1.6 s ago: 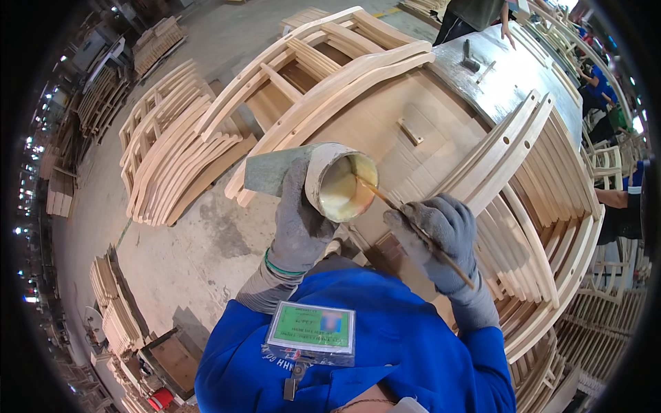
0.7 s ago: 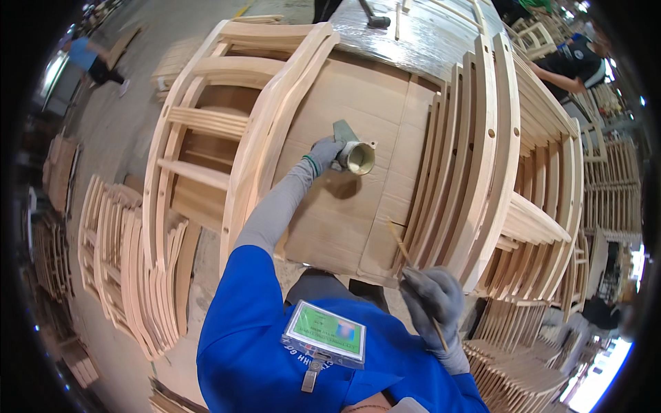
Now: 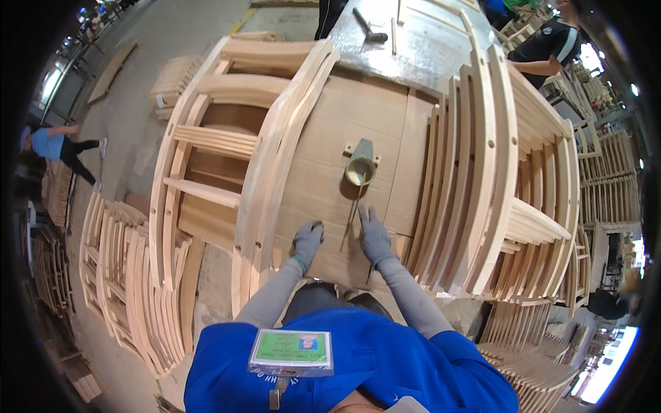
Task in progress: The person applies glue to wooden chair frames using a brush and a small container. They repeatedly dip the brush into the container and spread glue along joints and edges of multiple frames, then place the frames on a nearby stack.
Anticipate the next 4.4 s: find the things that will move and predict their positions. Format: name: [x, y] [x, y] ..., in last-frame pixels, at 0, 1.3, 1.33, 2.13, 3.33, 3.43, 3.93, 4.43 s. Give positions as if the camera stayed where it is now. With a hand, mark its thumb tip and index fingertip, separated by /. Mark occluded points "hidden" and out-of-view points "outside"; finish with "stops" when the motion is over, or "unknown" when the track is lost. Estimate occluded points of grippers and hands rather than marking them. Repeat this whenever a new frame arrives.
wooden chair back frame: [129, 281] [129, 281] [129, 281] [129, 281] [129, 281] [145, 302] [151, 320] [108, 315]
left hand: [321, 226]/[322, 224] [281, 386]/[281, 383] [279, 387]/[280, 384] outside/[259, 410] [181, 378]/[188, 377] [175, 376]/[182, 374] [146, 374]/[149, 359] [125, 371]/[122, 365]
right hand: [364, 232]/[364, 210] [376, 280]/[378, 274] [377, 283]/[380, 278] [247, 339]/[245, 329] [116, 292]/[119, 292] [116, 295]/[119, 295] [125, 324]/[128, 317] [91, 369]/[89, 344]

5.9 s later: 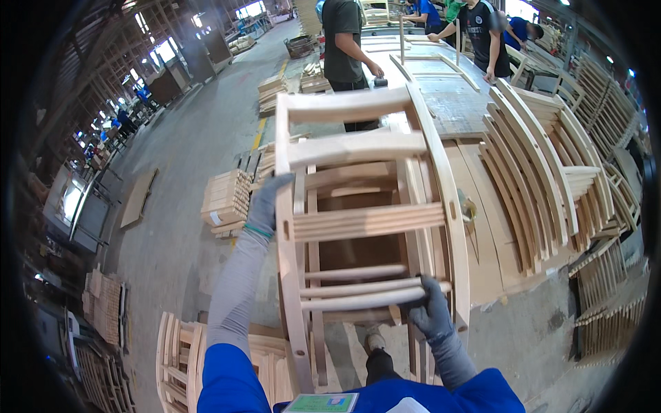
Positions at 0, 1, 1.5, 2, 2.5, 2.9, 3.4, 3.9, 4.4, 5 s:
wooden chair back frame: [367, 232] [345, 243] [357, 243] [357, 243] [357, 243] [357, 243] [357, 243] [357, 243] [357, 243] hidden
wooden chair back frame: hidden [244, 411] [244, 411] outside outside outside outside hidden [111, 351] [334, 243]
left hand: [284, 180]/[288, 174] [265, 338]/[267, 335] outside [244, 408]/[252, 409] outside outside outside [132, 412]/outside [159, 383]/[151, 377] [348, 297]/[347, 286]
right hand: [423, 284]/[415, 280] [349, 281]/[338, 282] [274, 355]/[275, 354] [273, 396]/[279, 393] [236, 403]/[239, 399] [266, 403]/[255, 395] [262, 406]/[257, 402] outside outside/[353, 398] [420, 386]/[439, 371]

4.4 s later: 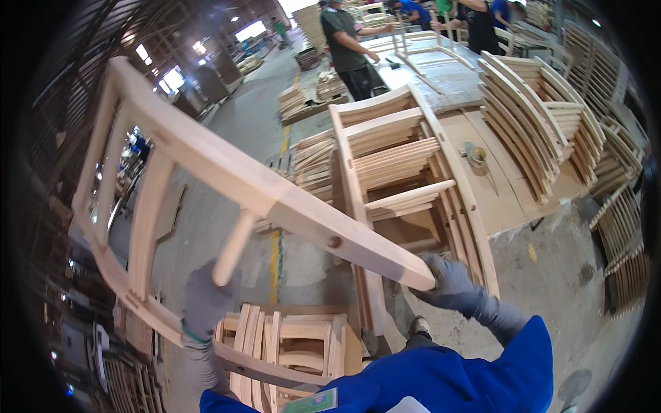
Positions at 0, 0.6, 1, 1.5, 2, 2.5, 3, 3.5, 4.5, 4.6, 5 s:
wooden chair back frame: [191, 232] [381, 163] [383, 156] [381, 164] [379, 165] [384, 165] [381, 165] [378, 179] stops
wooden chair back frame: hidden hidden hidden [304, 379] [304, 379] [304, 379] [304, 379] [304, 379] [297, 394] [294, 394] [258, 408]
left hand: [233, 275]/[223, 274] [398, 204]/[394, 199] [398, 190]/[383, 169] [377, 322]/[350, 314] [377, 337]/[348, 321] [375, 342]/[358, 329] [342, 322]/[362, 315] [360, 334]/[363, 329] [293, 376]/[300, 377] [293, 377]/[299, 378] [280, 407]/[283, 411]
right hand: [413, 292]/[419, 265] [472, 296]/[485, 283] [471, 262]/[488, 235] [471, 253]/[478, 219] [474, 281]/[486, 253] [480, 278]/[488, 258] [495, 262]/[485, 265] [455, 224]/[454, 211] [335, 346]/[331, 342] [330, 349]/[325, 344] [308, 373]/[293, 361]

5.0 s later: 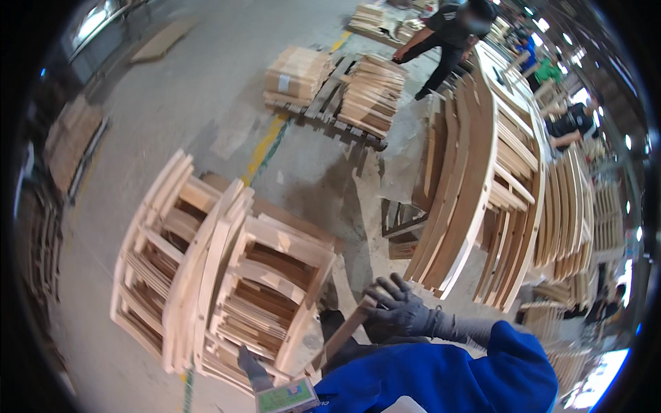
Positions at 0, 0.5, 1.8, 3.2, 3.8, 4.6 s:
wooden chair back frame: [243, 356] [261, 397] [613, 222] [525, 165] [531, 177] [524, 188]
left hand: [241, 344]/[246, 351] [239, 366]/[241, 363] [588, 313]/[593, 303] [520, 202]/[519, 190] [500, 275]/[502, 257] [335, 364]/[319, 361]
right hand: [377, 328]/[365, 309] [424, 309]/[417, 302] [528, 345]/[538, 339] [514, 286]/[519, 281] [505, 298]/[514, 288] [448, 338]/[453, 323]

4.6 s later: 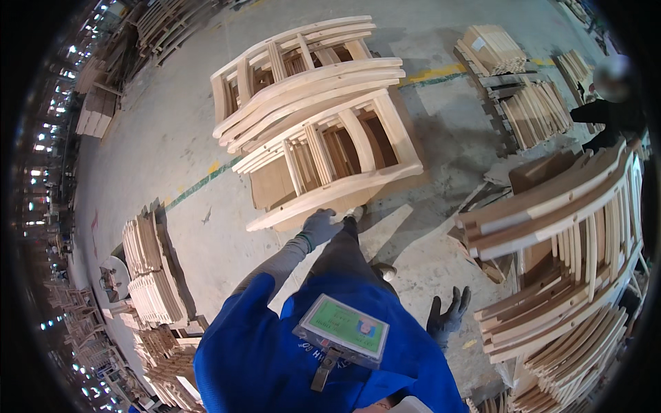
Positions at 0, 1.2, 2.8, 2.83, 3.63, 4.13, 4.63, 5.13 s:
wooden chair back frame: [315, 157] [319, 154] [577, 268] [585, 275] [616, 339] [612, 253] [616, 238] [616, 255]
left hand: [342, 225]/[334, 213] [320, 148]/[316, 151] unknown
right hand: [440, 300]/[457, 289] [401, 320]/[411, 318] [410, 324]/[453, 300] [413, 325]/[456, 302] [468, 383]/[473, 380] [518, 346]/[519, 349] [539, 320]/[551, 328] [452, 382]/[455, 384]

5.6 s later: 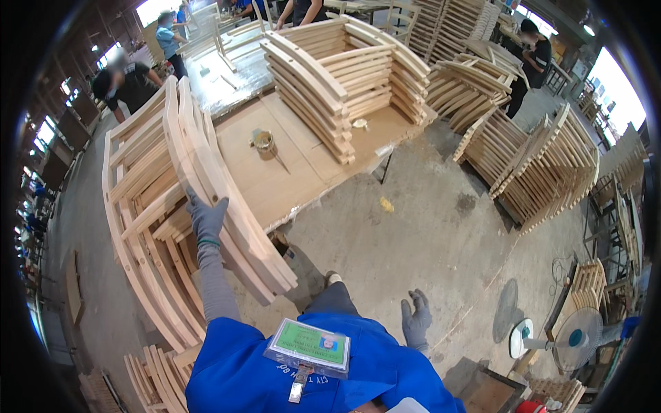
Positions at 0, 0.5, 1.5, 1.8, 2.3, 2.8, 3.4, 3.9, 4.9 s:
glue container with grey-green handle: [262, 141] [262, 141] [262, 141] [262, 141] [269, 153] [242, 164] [194, 285] [195, 302] [187, 284]
thin wooden glue brush: [279, 159] [279, 159] [276, 157] [268, 138] [259, 134] [189, 132] [175, 188] [182, 207] [178, 187]
left hand: [225, 200]/[185, 188] [221, 209]/[183, 193] [224, 217]/[183, 208] [227, 219]/[185, 212] [228, 215]/[187, 218] [207, 178]/[221, 163] [174, 310]/[168, 286] [207, 279]/[177, 319] [179, 291]/[160, 290]
right hand: [404, 302]/[410, 294] [388, 248]/[388, 243] [289, 172]/[279, 169] [267, 138]/[264, 135] [256, 135]/[253, 134] [207, 141]/[196, 146] [177, 190]/[171, 189] [185, 231]/[178, 230] [182, 209]/[173, 207]

